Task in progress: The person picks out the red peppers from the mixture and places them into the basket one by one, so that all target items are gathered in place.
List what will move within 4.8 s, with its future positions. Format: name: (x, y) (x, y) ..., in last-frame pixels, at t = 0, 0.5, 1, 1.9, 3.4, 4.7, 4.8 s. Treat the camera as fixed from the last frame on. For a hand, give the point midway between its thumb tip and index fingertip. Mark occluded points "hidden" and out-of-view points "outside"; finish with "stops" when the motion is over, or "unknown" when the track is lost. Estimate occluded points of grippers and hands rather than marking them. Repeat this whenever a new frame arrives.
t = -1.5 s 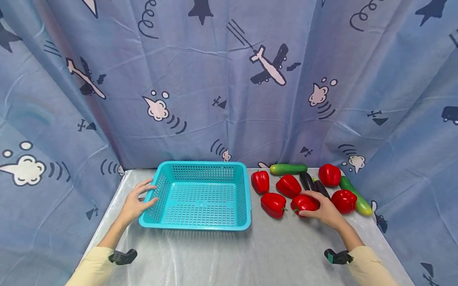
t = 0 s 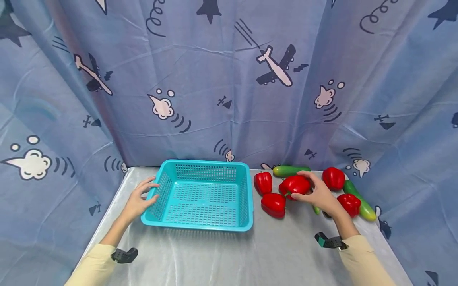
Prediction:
red bell pepper: (296, 187) (282, 180) (260, 179) (224, 177) (200, 182) (199, 189) (200, 190)
right hand: (302, 183) (289, 178) (271, 176) (235, 173) (210, 176) (210, 185) (210, 185)

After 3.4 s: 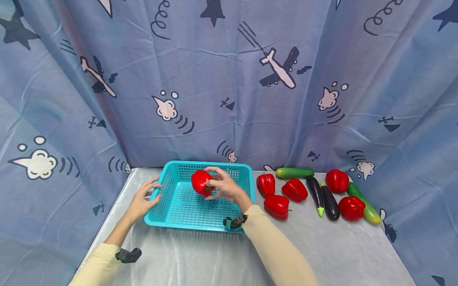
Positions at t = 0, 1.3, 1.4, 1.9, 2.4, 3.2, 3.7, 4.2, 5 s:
right hand: (212, 177) (213, 186) (213, 186) (211, 186) (213, 184) (215, 184) (213, 182) stops

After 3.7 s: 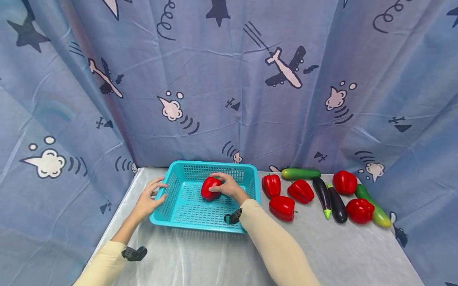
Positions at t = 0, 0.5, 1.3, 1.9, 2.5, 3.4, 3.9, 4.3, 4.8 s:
right hand: (217, 183) (218, 184) (217, 182) (219, 179) (227, 170) (268, 178) (291, 187) (296, 193) (294, 201)

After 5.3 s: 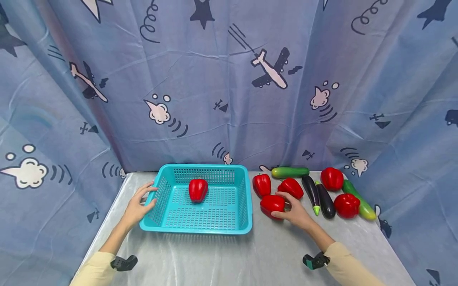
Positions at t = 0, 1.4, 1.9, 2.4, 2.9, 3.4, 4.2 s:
red bell pepper: (273, 206) (271, 196) (264, 193) (253, 186) (241, 184) (228, 180) (216, 181)
right hand: (282, 202) (283, 187) (270, 183) (257, 180) (245, 176) (234, 175) (224, 174)

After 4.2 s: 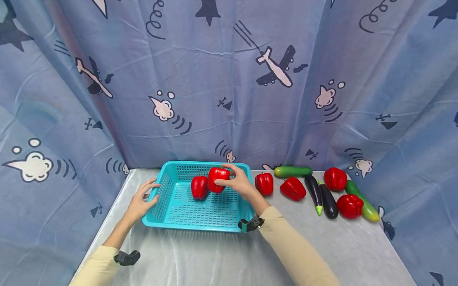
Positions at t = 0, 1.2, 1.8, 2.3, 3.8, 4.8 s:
right hand: (226, 173) (226, 179) (225, 180) (224, 180) (227, 174) (261, 160)

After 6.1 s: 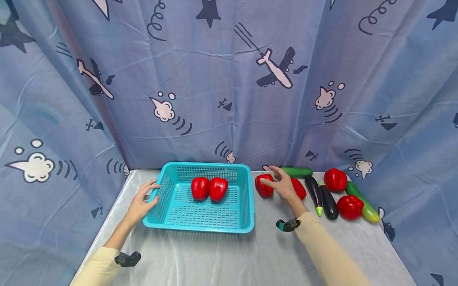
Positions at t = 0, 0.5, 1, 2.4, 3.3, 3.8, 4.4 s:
red bell pepper: (264, 185) (264, 184) (262, 185) (269, 179) (242, 175) (222, 183) (206, 189)
right hand: (274, 173) (269, 177) (268, 181) (279, 173) (252, 172) (230, 179) (213, 184)

